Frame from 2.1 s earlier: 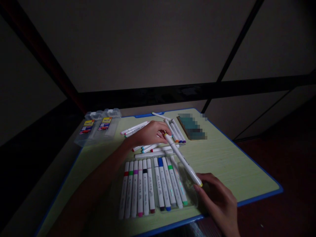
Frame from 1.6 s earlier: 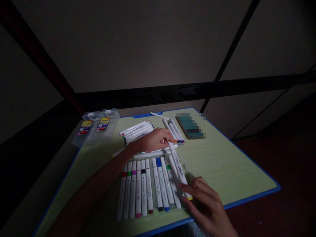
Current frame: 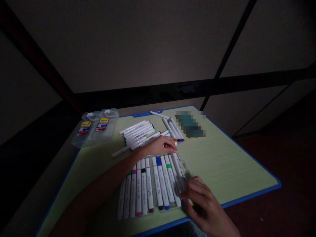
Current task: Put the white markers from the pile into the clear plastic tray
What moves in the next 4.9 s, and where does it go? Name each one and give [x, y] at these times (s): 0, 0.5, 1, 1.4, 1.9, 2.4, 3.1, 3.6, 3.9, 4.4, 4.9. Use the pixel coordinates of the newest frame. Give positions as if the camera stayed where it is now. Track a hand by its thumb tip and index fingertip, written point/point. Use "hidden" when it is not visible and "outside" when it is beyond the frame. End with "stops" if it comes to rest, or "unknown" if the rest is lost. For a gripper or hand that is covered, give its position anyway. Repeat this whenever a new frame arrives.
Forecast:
right hand: [188, 198]/[181, 204] [187, 197]/[180, 202] [188, 198]/[180, 202] [187, 197]/[180, 201] [188, 201]/[179, 205] [188, 206]/[186, 214] [189, 206]/[190, 215] [196, 207]/[194, 219] [195, 212]/[196, 222] [190, 217]/[190, 223] [189, 211]/[187, 221]

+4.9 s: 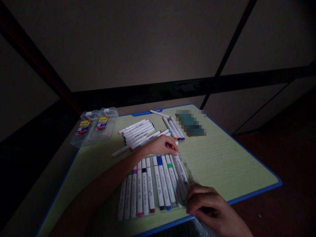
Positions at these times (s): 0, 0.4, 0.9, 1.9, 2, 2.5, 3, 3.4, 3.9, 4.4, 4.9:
white marker with yellow ends: [184, 175] [184, 176] [184, 176] [181, 172] [181, 173] [179, 172] [164, 156] [155, 140] [146, 133] [151, 134] [151, 134]
left hand: [177, 156]/[178, 154] [177, 156]/[178, 154] [177, 156]/[178, 154] [172, 160]/[176, 155] [171, 161]/[175, 156] [168, 161]/[171, 157] [151, 147]/[154, 147] [138, 136]/[140, 135] [132, 132]/[134, 131] [131, 128]/[132, 129] [148, 114]/[149, 115]
right hand: [190, 211]/[189, 221] [190, 216]/[188, 221] [190, 215]/[189, 221] [189, 213]/[189, 218] [189, 212]/[189, 217] [190, 214]/[191, 218] [193, 207]/[189, 204] [192, 205]/[189, 205] [192, 204]/[189, 205] stops

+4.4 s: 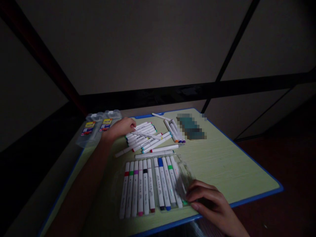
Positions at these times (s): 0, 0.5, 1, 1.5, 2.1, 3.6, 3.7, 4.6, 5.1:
white marker with lime green ends: [162, 117] [162, 117] [165, 117] [165, 116] [164, 113] [176, 159] [176, 159] [177, 171] [177, 173]
left hand: [134, 130]/[134, 131] [150, 117]/[151, 118] [160, 118]/[165, 116] [158, 118]/[159, 120] [160, 113]/[163, 113] [178, 158]/[173, 144] [179, 160]/[172, 140] [183, 170]/[178, 147] [185, 176]/[179, 149]
right hand: [191, 205]/[188, 207] [190, 205]/[188, 209] [192, 208]/[188, 210] [191, 209]/[188, 211] [190, 207]/[187, 211] [186, 194]/[179, 188] [184, 194]/[175, 182] [181, 199]/[171, 184] [180, 202]/[169, 185]

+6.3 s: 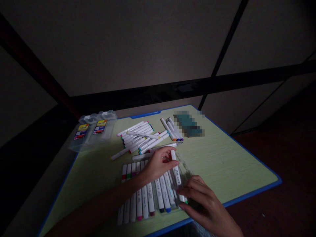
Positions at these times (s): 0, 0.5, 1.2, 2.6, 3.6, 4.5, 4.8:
white marker with lime green ends: [177, 174] [182, 178] [183, 178] [184, 180] [185, 183] stops
left hand: [179, 164]/[177, 152] [178, 158]/[175, 153] [177, 161]/[172, 154] [171, 159]/[179, 159] [166, 162]/[172, 160] [148, 222]/[147, 191] [148, 220]/[148, 195]
right hand: [181, 204]/[175, 196] [195, 179]/[189, 178] [187, 182]/[184, 181] [188, 181]/[182, 181] [189, 182]/[185, 184] [198, 182]/[194, 180] [197, 201]/[190, 186]

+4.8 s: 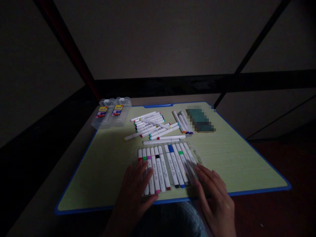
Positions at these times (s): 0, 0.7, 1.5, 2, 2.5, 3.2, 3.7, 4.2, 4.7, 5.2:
left hand: [151, 191]/[153, 172] [151, 190]/[156, 172] [151, 190]/[156, 173] [152, 191]/[157, 172] [148, 166]/[146, 155] [150, 151]/[152, 150] [149, 150]/[151, 150] stops
right hand: [197, 185]/[193, 171] [194, 189]/[189, 176] [194, 188]/[189, 176] [198, 177]/[192, 172] [196, 162]/[192, 160] stops

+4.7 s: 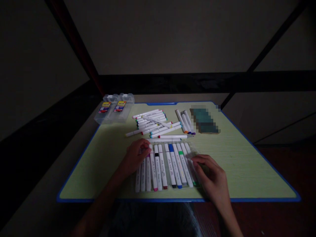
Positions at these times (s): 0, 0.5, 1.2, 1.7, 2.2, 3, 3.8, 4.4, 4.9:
white marker with pink ends: [153, 167] [153, 168] [155, 167] [170, 164] [176, 165] stops
left hand: [149, 150]/[150, 147] [148, 149]/[149, 147] [155, 146]/[156, 146] [166, 139]/[166, 138] [169, 143]/[171, 143] [170, 145]/[175, 145] [154, 143]/[154, 150] [155, 142]/[155, 149] [178, 140]/[177, 146]
right hand: [195, 164]/[191, 162] [195, 163]/[190, 163] [194, 163]/[190, 163] [194, 163]/[189, 163] [194, 163]/[190, 163] [194, 164]/[189, 163] [196, 171]/[193, 169] [185, 192]/[179, 187] [193, 182]/[191, 184]

